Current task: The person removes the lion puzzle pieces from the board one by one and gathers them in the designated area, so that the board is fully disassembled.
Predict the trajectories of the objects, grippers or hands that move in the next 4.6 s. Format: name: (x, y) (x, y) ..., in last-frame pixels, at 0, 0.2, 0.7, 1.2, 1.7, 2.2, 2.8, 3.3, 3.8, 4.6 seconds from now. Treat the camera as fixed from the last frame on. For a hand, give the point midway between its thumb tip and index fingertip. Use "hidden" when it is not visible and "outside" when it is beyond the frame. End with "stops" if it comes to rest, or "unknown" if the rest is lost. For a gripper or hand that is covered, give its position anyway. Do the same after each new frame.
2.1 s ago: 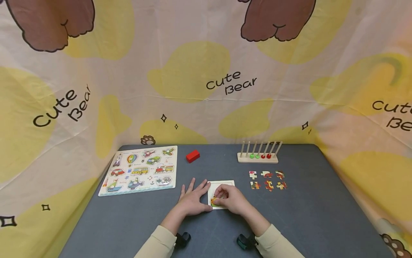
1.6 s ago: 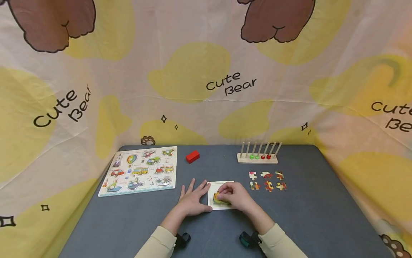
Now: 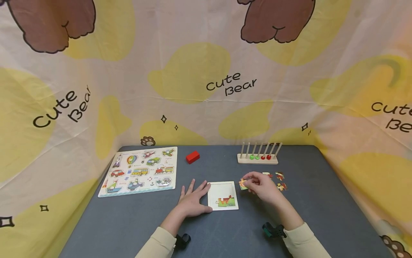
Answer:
yellow-orange corner jigsaw piece: (243, 185) (247, 185) (254, 189) (256, 195) (257, 198) stops
right hand: (241, 182) (246, 183) (253, 188) (255, 193) (256, 197) (257, 191) (248, 187) (236, 190) (224, 195) (217, 207)

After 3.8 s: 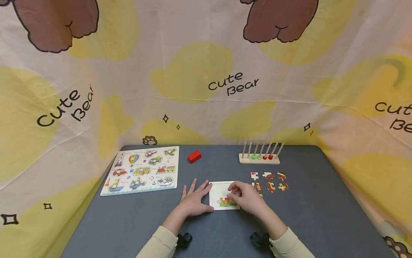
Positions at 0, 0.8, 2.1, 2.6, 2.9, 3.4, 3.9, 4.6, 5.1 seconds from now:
orange and green edge jigsaw piece: (223, 202) (223, 203) (228, 194) (238, 190) (245, 190) (256, 191) (268, 192) (272, 197) (273, 198)
right hand: (226, 195) (219, 206) (225, 194) (235, 190) (243, 189) (255, 187) (267, 189) (274, 197) (273, 196)

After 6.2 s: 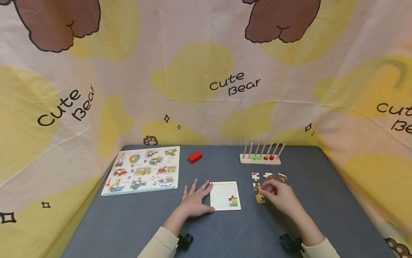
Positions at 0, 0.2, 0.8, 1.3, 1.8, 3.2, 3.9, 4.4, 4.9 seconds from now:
green and red corner jigsaw piece: (233, 201) (233, 201) (233, 201) (233, 201) (233, 200) (235, 197) (244, 195) (253, 194) (265, 194)
right hand: (259, 190) (254, 191) (240, 193) (230, 196) (226, 202) (230, 196) (239, 192) (249, 191) (260, 190)

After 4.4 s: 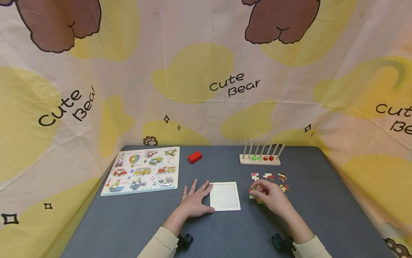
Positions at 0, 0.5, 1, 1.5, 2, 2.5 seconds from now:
green and red corner jigsaw piece: (253, 194) (265, 194) (273, 195) (285, 198) (290, 200) (289, 200)
right hand: (249, 191) (260, 190) (268, 193) (281, 194) (287, 197) (287, 197)

